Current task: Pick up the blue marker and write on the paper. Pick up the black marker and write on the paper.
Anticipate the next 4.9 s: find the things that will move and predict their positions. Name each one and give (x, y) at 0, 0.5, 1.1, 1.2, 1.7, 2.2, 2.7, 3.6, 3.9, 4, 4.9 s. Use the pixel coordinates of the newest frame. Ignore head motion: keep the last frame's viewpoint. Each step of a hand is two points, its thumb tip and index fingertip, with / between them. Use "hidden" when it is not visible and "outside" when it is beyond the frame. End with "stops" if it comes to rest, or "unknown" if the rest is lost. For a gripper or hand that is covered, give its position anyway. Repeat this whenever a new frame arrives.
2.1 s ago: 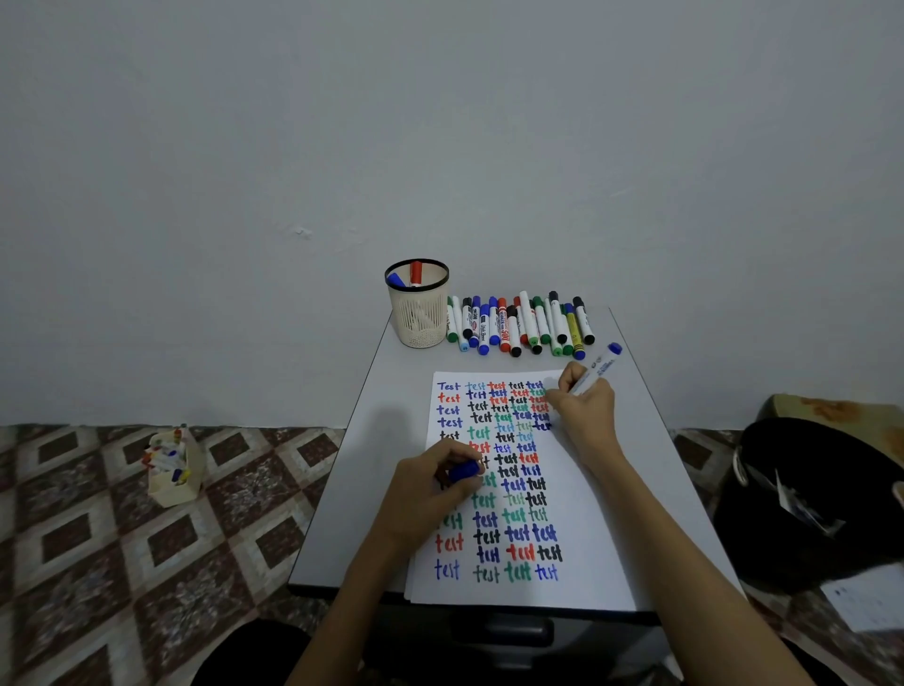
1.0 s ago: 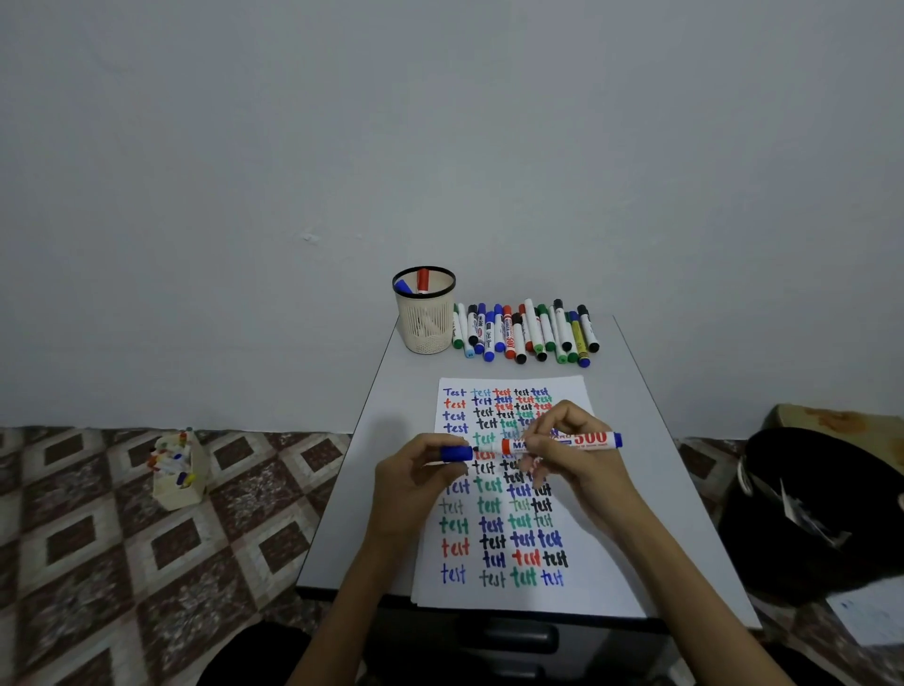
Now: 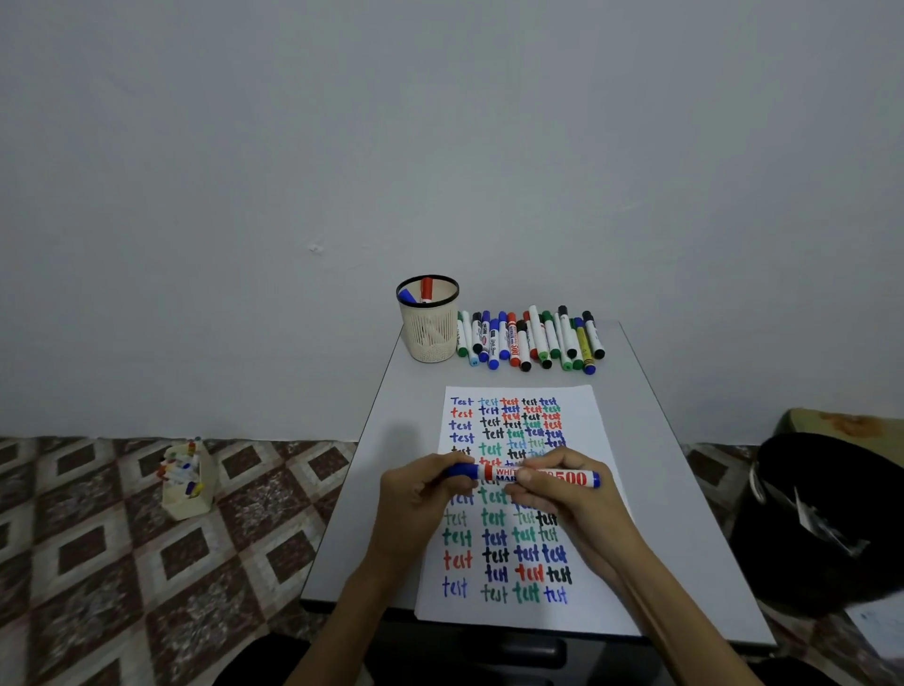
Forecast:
blue marker with white barrel: (534, 475) (505, 455) (450, 225) (448, 228) (434, 290) stops
blue marker cap: (463, 471) (455, 454) (448, 176) (449, 182) (432, 273) stops
black marker with white barrel: (593, 335) (593, 335) (593, 335) (593, 335) (593, 335) (592, 335) (622, 342) (515, 474) (514, 470) (514, 465) (594, 409)
black marker cap: (588, 315) (588, 315) (588, 315) (588, 315) (588, 315) (587, 319) (578, 342) (470, 500) (461, 495) (455, 499) (476, 480)
left hand: (468, 471)/(473, 457) (460, 457)/(456, 437) (450, 456)/(462, 473) (452, 455)/(460, 467) (456, 460)/(457, 456) (449, 464)/(445, 423) (458, 459)/(451, 426) (498, 494)/(503, 489) (492, 487)/(499, 478) (490, 485)/(496, 469) (469, 491)/(485, 463)
right hand: (520, 478)/(522, 470) (519, 460)/(501, 442) (450, 236)/(460, 160) (449, 241)/(460, 170) (475, 271)/(468, 253) (599, 342)/(601, 341) (647, 338)/(637, 339) (511, 461)/(513, 461) (509, 461)/(514, 459) (505, 459)/(513, 455) (543, 419)/(569, 422)

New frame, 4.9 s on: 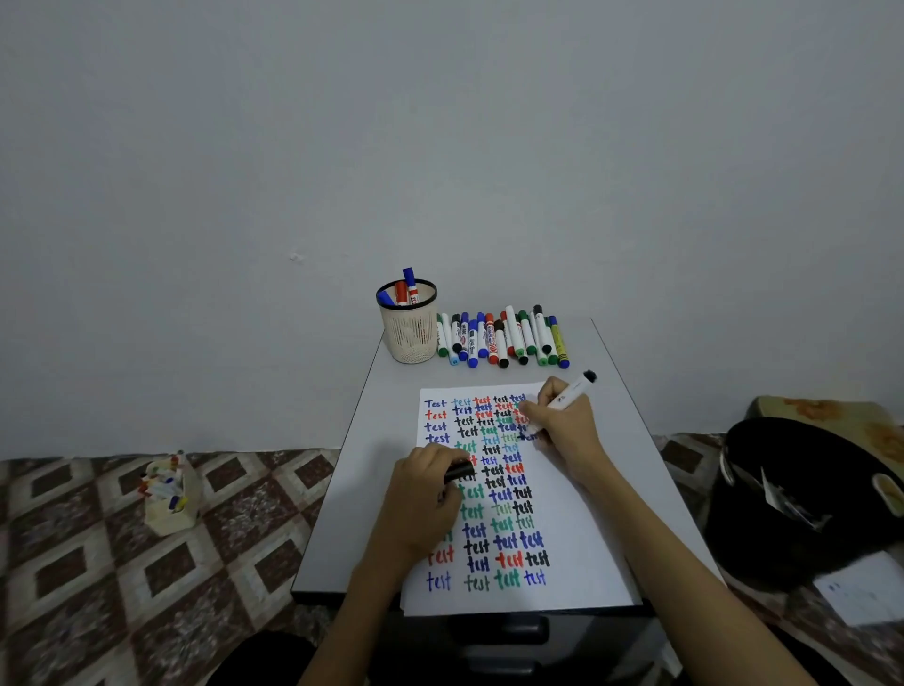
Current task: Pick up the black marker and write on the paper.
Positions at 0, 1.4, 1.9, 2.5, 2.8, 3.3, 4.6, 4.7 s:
black marker with white barrel: (566, 397) (567, 403) (562, 403) (571, 403) (567, 402) (577, 402) (515, 465) (512, 467)
left hand: (452, 481)/(467, 453) (450, 475)/(464, 459) (451, 477)/(464, 460) (451, 476)/(464, 460) (451, 476)/(464, 460) (446, 470)/(461, 450) (448, 471)/(448, 451) (451, 473)/(452, 454)
right hand: (521, 410)/(544, 411) (531, 424)/(543, 419) (531, 423)/(543, 419) (536, 418)/(550, 415) (537, 417)/(548, 414) (531, 387)/(553, 394) (502, 473)/(500, 458) (502, 475)/(498, 459)

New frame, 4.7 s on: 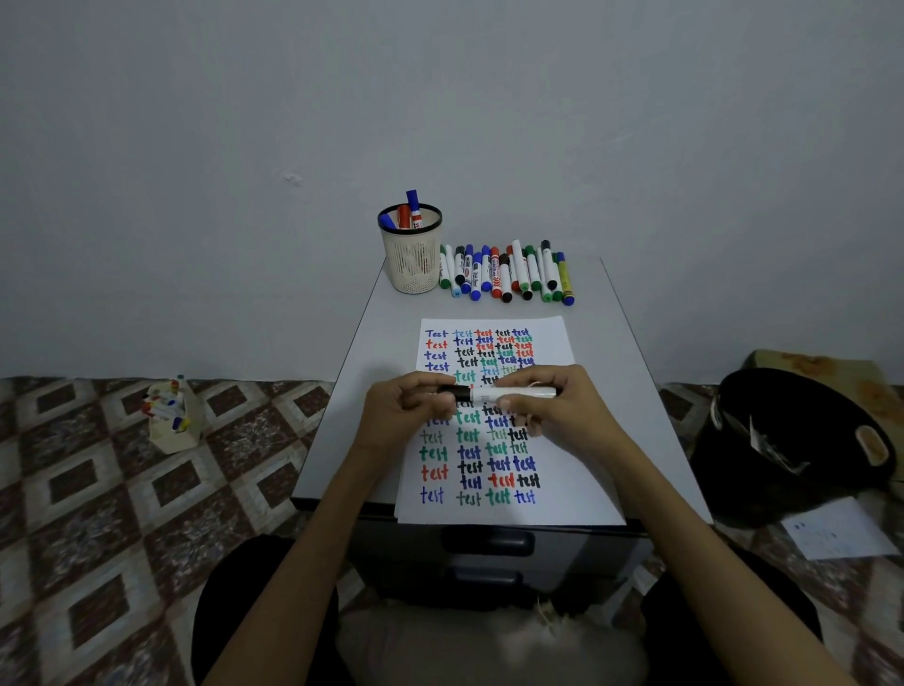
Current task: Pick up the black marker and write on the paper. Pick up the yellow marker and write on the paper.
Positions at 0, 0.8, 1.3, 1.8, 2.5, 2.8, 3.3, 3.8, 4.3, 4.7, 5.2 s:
black marker with white barrel: (511, 393) (477, 400) (476, 380) (439, 164) (413, 224) stops
black marker cap: (455, 393) (447, 397) (435, 365) (451, 127) (411, 216) stops
yellow marker: (564, 277) (564, 277) (564, 277) (564, 277) (564, 277) (564, 277) (572, 294) (568, 308) (516, 382) (507, 385) (505, 369)
blue cap of yellow marker: (559, 257) (559, 257) (559, 257) (559, 257) (559, 257) (559, 257) (565, 275) (534, 318) (504, 350) (480, 376) (447, 411)
left hand: (450, 398)/(451, 380) (439, 393)/(445, 377) (422, 375)/(416, 346) (418, 377)/(420, 350) (425, 381)/(423, 354) (426, 382)/(423, 356) (426, 382)/(423, 358) (438, 377)/(426, 352) (473, 400)/(472, 388) (479, 407)/(473, 398) (478, 401)/(473, 384)
right hand: (500, 402)/(497, 388) (483, 388)/(487, 407) (470, 386)/(459, 365) (436, 163)/(457, 115) (565, 263)/(565, 258) (581, 283)/(577, 273) (571, 315)/(572, 307) (578, 306)/(579, 298) (481, 383)/(485, 395) (471, 389)/(482, 409) (470, 380)/(482, 386)

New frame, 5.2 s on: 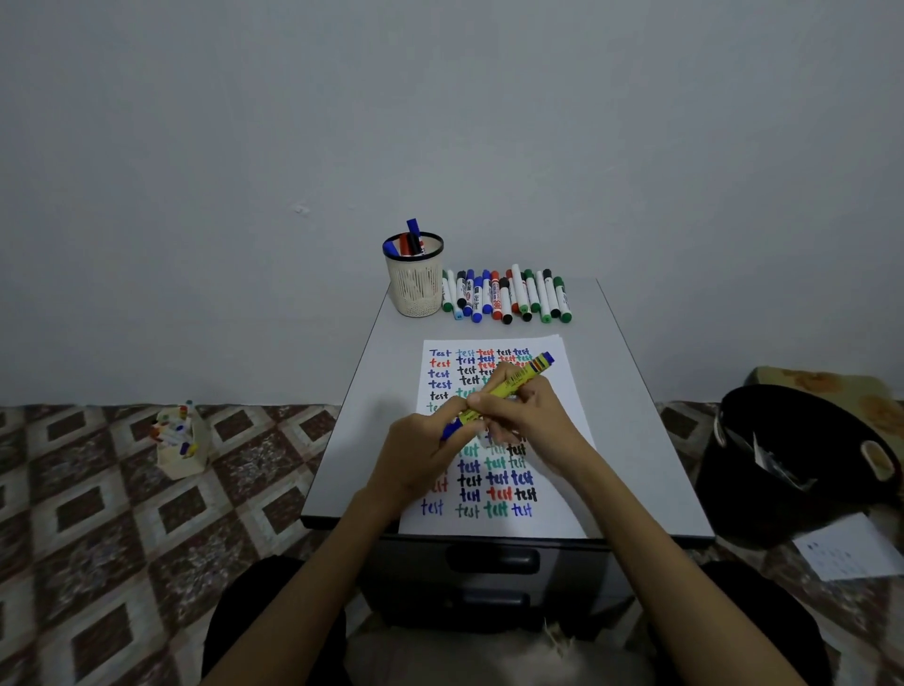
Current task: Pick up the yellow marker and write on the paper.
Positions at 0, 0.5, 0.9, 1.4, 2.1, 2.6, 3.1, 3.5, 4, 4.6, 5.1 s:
yellow marker: (506, 388) (582, 361) (578, 362) (568, 363) (573, 363) (577, 361) (576, 360) (575, 358) (569, 362) (534, 390) (513, 402)
blue cap of yellow marker: (451, 429) (451, 427) (450, 425) (450, 424) (451, 425) (450, 424) (449, 424) (451, 424) (446, 413) (451, 406) (450, 407)
left hand: (480, 417)/(475, 402) (450, 424)/(469, 397) (451, 424)/(470, 405) (452, 426)/(470, 410) (450, 425)/(470, 410) (451, 426)/(469, 411) (450, 426)/(468, 412) (449, 429)/(468, 412) (455, 414)/(457, 402) stops
right hand: (471, 397)/(483, 403) (519, 368)/(539, 369) (527, 379)/(547, 380) (525, 385)/(541, 381) (531, 385)/(545, 382) (535, 384)/(549, 381) (538, 382)/(551, 378) (537, 383)/(548, 380) (539, 353)/(538, 353) (519, 394)/(527, 390) (507, 407)/(509, 398)

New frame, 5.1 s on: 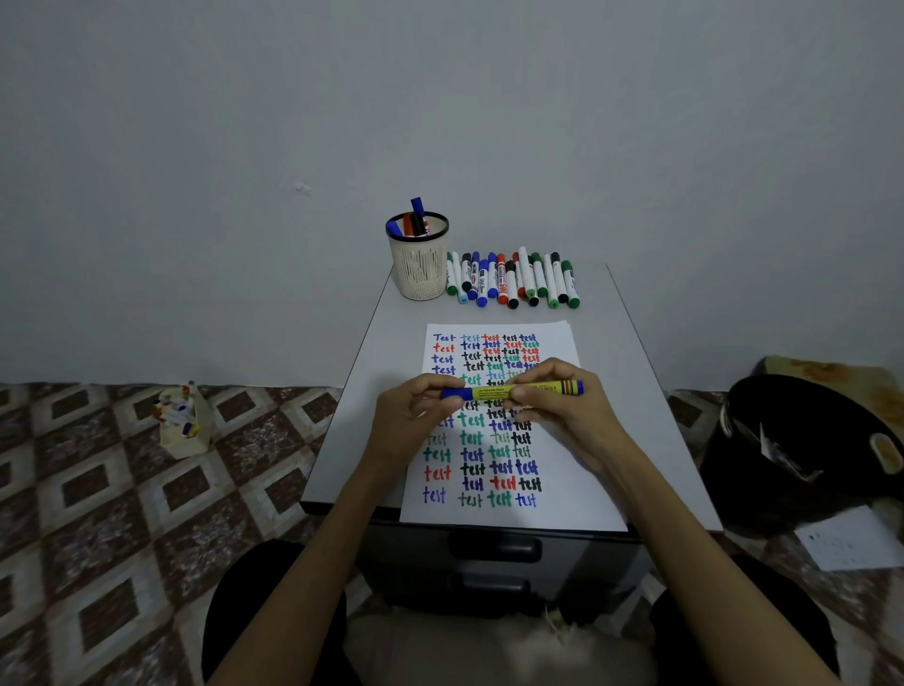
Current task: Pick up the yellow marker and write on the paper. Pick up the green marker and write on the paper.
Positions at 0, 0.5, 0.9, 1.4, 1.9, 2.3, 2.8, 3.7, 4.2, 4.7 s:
yellow marker: (520, 390) (500, 404) (490, 409) (504, 346) (439, 141) (434, 216) (442, 227) stops
blue cap of yellow marker: (455, 395) (461, 404) (457, 408) (470, 352) (444, 102) (435, 201) (442, 214) stops
green marker with white barrel: (571, 284) (571, 284) (571, 284) (571, 284) (571, 284) (571, 284) (572, 280) (513, 388) (500, 391) (489, 375)
green marker cap: (566, 266) (566, 266) (566, 266) (566, 266) (566, 266) (566, 266) (570, 271) (464, 403) (453, 408) (440, 414)
left hand: (458, 401)/(460, 385) (451, 398)/(460, 391) (449, 404)/(456, 390) (443, 384)/(438, 358) (440, 386)/(442, 357) (444, 385)/(446, 359) (445, 389)/(446, 361) (494, 413)/(485, 364) (484, 413)/(488, 405) (476, 400)/(481, 385)
right hand: (514, 395)/(516, 386) (485, 410)/(490, 394) (477, 409)/(483, 408) (495, 350)/(499, 342) (444, 149)/(453, 84) (436, 210)/(435, 198) (578, 291)/(576, 300) (505, 387)/(511, 378) (489, 375)/(491, 384) (476, 369)/(484, 369)

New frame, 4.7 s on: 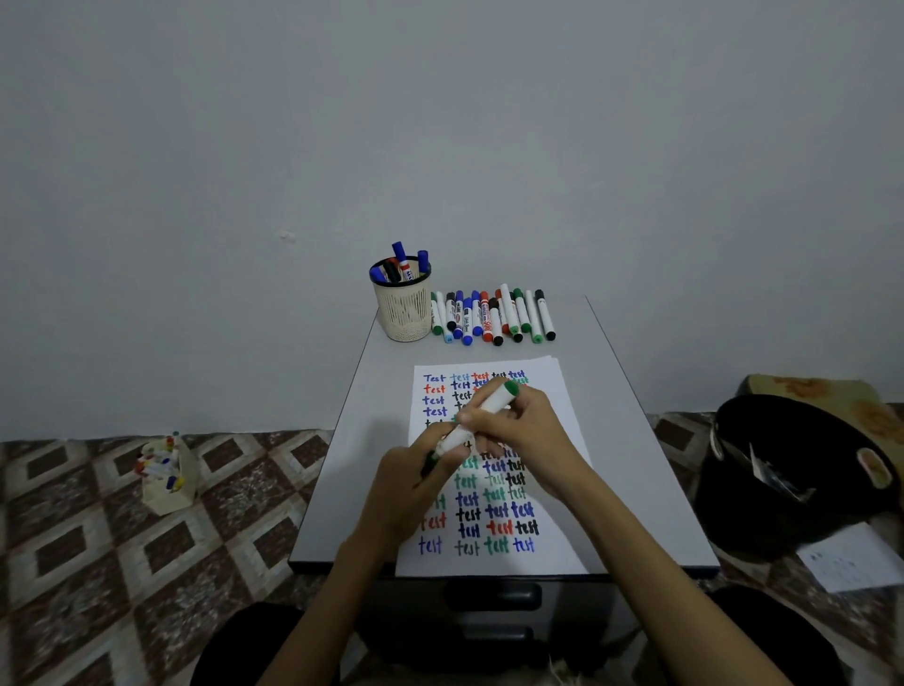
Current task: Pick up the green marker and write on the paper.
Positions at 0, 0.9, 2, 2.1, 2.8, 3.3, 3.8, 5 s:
green marker with white barrel: (476, 419) (567, 395) (561, 396) (564, 396) (569, 395) (563, 394) (551, 406) (493, 456)
green marker cap: (429, 461) (450, 452) (450, 454) (450, 454) (451, 452) (449, 453) (441, 435) (445, 458)
left hand: (464, 445)/(468, 429) (444, 459)/(462, 437) (441, 459)/(462, 442) (442, 459)/(461, 441) (443, 458)/(462, 441) (443, 458)/(461, 437) (446, 450)/(442, 423) (444, 464)/(449, 446)
right hand: (462, 414)/(471, 413) (522, 412)/(541, 410) (528, 419)/(543, 414) (526, 417)/(543, 413) (531, 414)/(548, 414) (531, 412)/(546, 412) (536, 406)/(520, 395) (479, 460)/(479, 455)

